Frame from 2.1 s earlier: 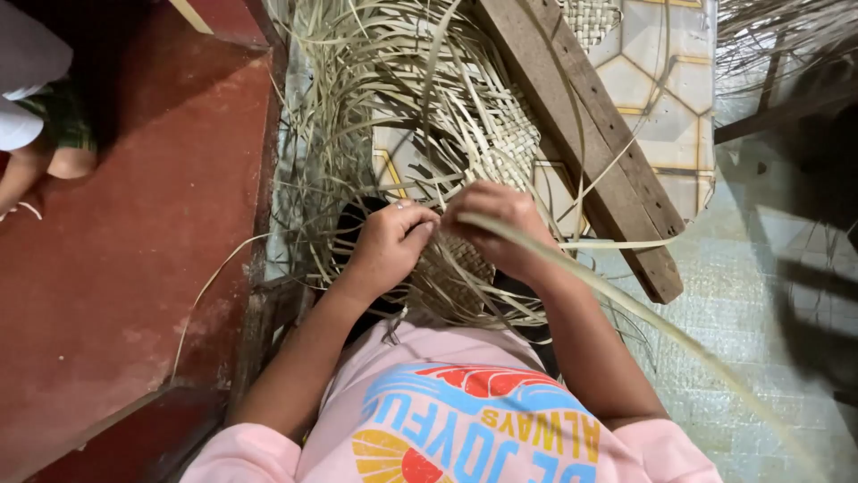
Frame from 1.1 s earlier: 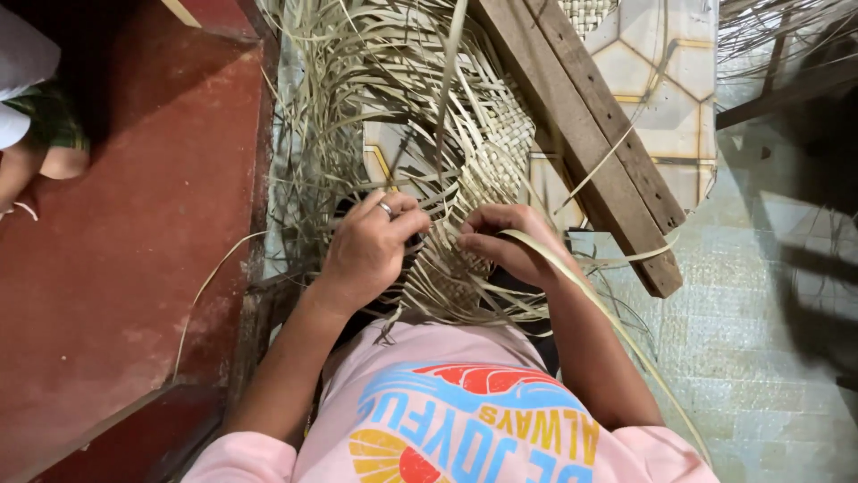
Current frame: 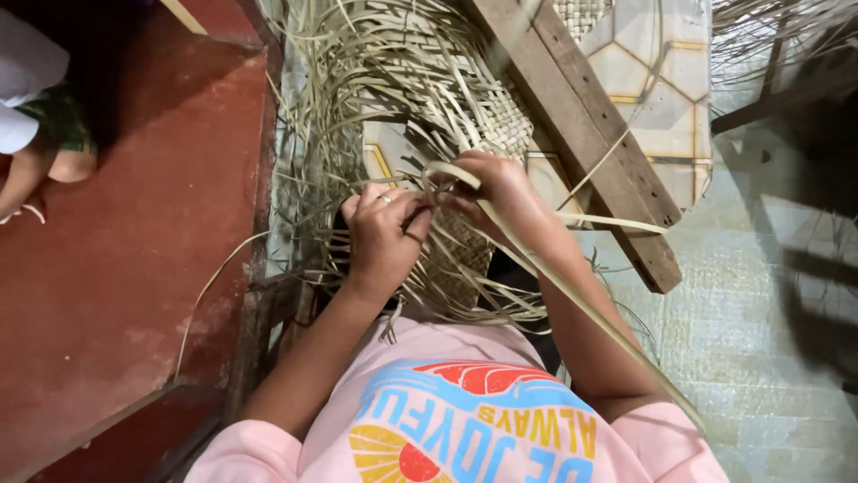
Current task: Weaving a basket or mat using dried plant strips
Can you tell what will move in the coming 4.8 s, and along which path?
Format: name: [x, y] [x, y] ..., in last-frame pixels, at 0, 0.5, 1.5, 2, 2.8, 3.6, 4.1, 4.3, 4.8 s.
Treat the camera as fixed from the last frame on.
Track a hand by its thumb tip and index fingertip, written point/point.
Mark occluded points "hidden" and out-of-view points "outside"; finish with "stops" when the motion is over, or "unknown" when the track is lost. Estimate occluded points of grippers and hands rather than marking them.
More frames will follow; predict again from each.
left hand: [428, 210]/[429, 207] [443, 208]/[430, 210] [439, 198]/[431, 212] [439, 206]/[434, 213] outside/[319, 1] [416, 225]/[414, 219] [403, 242]/[407, 225] [414, 240]/[411, 234] [413, 220]/[416, 210]
right hand: [433, 199]/[436, 183] [459, 239]/[458, 237] [461, 218]/[473, 216] [510, 215]/[501, 197] [461, 259]/[462, 257] [422, 220]/[412, 209] [422, 225]/[438, 227] [422, 224]/[428, 225] [463, 210]/[456, 197]

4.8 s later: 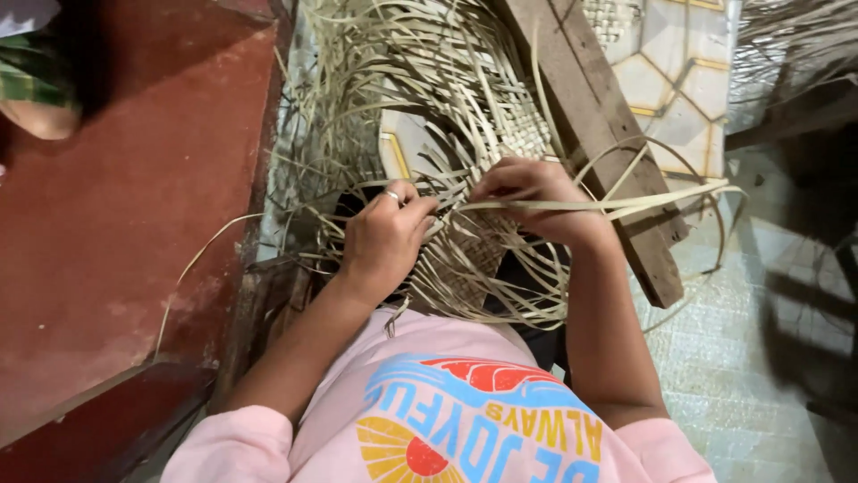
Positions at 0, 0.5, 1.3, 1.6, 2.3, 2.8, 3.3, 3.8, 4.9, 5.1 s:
left hand: [429, 218]/[433, 208] [440, 216]/[432, 207] [480, 242]/[480, 220] [200, 279]/[232, 283] [442, 212]/[446, 218] [439, 218]/[444, 224] [438, 224]/[445, 222] [442, 221]/[442, 223] [371, 217]/[380, 206] [453, 223]/[439, 205]
right hand: [483, 213]/[477, 199] [464, 204]/[448, 194] [457, 205]/[455, 197] [457, 212]/[447, 197] [455, 216]/[463, 213] [482, 267]/[472, 247] [507, 294]/[507, 300] [463, 234]/[459, 231] [456, 303]/[463, 300] [441, 458]/[365, 441]

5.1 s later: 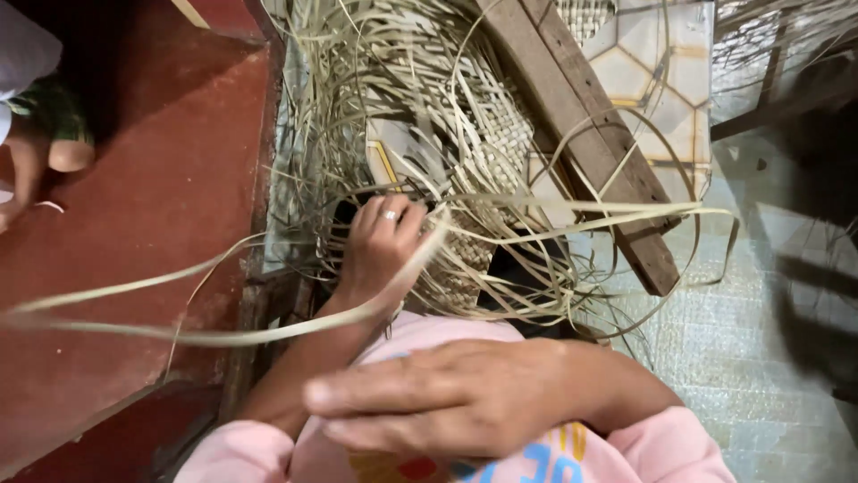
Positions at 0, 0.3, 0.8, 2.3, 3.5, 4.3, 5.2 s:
partly woven mat of dried plant strips: [466, 153] [467, 157] [466, 151] [463, 149] [463, 135] [467, 141] [469, 130]
left hand: [436, 224]/[421, 208] [430, 213]/[428, 212] [430, 216]/[432, 214] [427, 216]/[428, 219] [436, 200]/[448, 203] [443, 207]/[433, 198] [433, 189]/[437, 188]
right hand: [412, 449]/[338, 436] [472, 218]/[457, 206] [417, 239]/[404, 241] [440, 227]/[446, 233] [453, 227]/[446, 218] [459, 226]/[461, 223] [436, 178]/[441, 173]

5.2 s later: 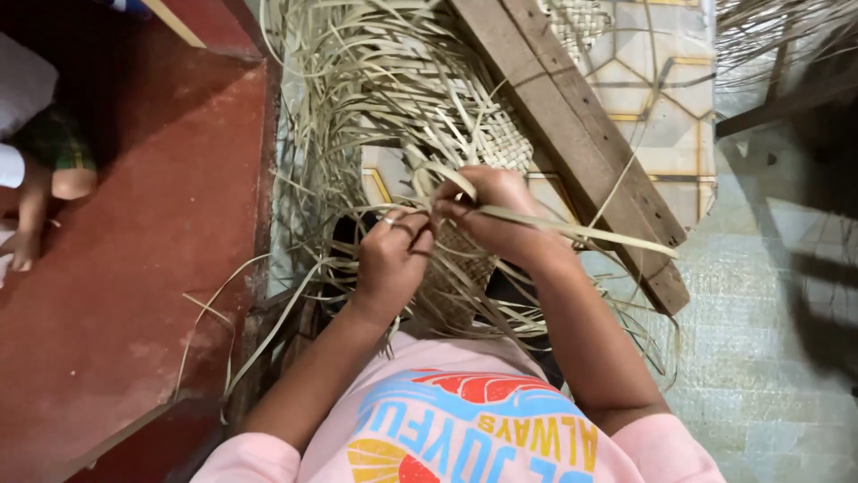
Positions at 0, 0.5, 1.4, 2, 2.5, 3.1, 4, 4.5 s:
left hand: [430, 221]/[435, 219] [444, 221]/[442, 221] [449, 230]/[440, 229] [445, 219]/[425, 249] [453, 239]/[442, 230] [420, 224]/[429, 216] [381, 331]/[379, 329] [354, 271]/[360, 291]
right hand: [433, 211]/[438, 204] [470, 262]/[479, 252] [462, 216]/[458, 225] [668, 126]/outside [501, 252]/[506, 250] [441, 223]/[444, 213] [450, 281]/[436, 226] [786, 302]/[789, 297]

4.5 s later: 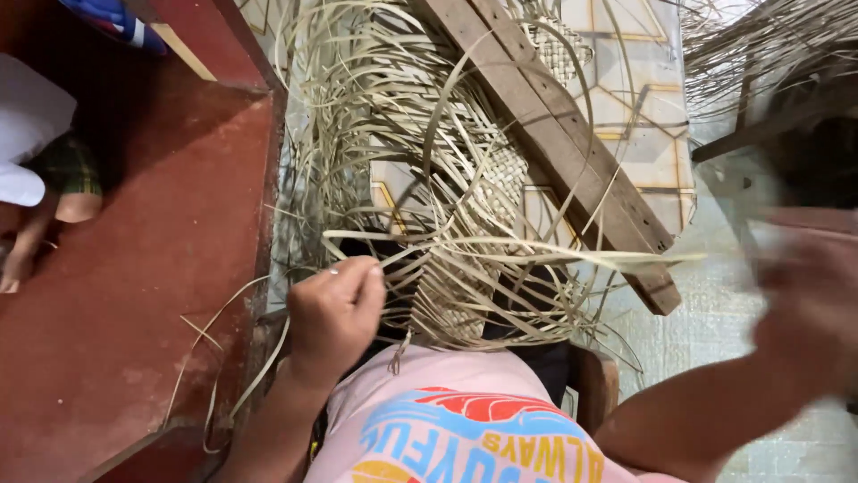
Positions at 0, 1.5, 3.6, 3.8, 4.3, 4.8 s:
partly woven mat of dried plant strips: [459, 181] [498, 181] [484, 191] [472, 188] [466, 190] [464, 184]
left hand: [370, 268]/[375, 288] [461, 305]/[441, 331] [240, 431]/[189, 436] unknown
right hand: [765, 301]/[767, 296] [507, 233]/[502, 232] [570, 202]/[553, 196] [523, 223]/[522, 206] [471, 263]/[470, 260] [456, 241]/[465, 265]

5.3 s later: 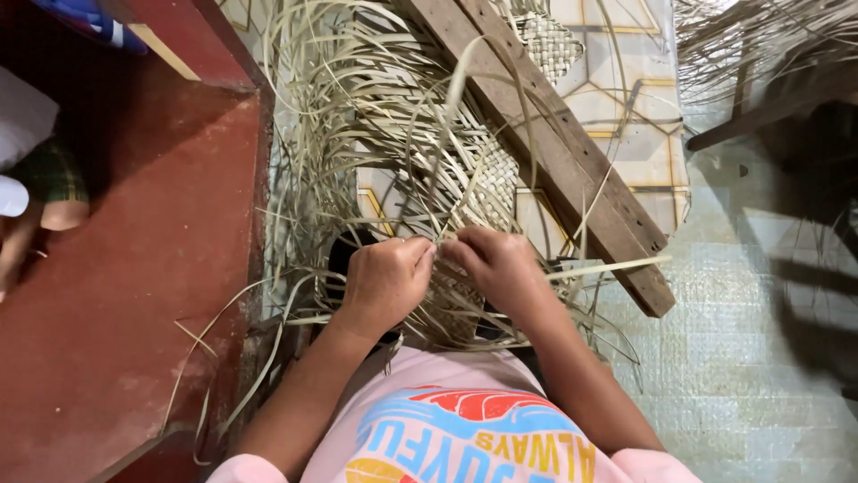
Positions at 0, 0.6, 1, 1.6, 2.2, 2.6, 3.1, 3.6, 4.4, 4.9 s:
left hand: [431, 252]/[422, 265] [432, 245]/[439, 252] [434, 239]/[444, 232] [427, 241]/[444, 243] [428, 233]/[438, 231] [436, 237]/[429, 241] [434, 233]/[428, 227] [436, 236]/[428, 240] [446, 224]/[432, 233] [441, 222]/[421, 252]
right hand: [447, 246]/[451, 247] [451, 246]/[452, 239] [465, 237]/[462, 236] [458, 265]/[457, 262] [449, 265]/[455, 258] [453, 263]/[462, 262] [497, 247]/[525, 227] [464, 254]/[463, 255] [455, 241]/[461, 243] [589, 267]/[617, 255]

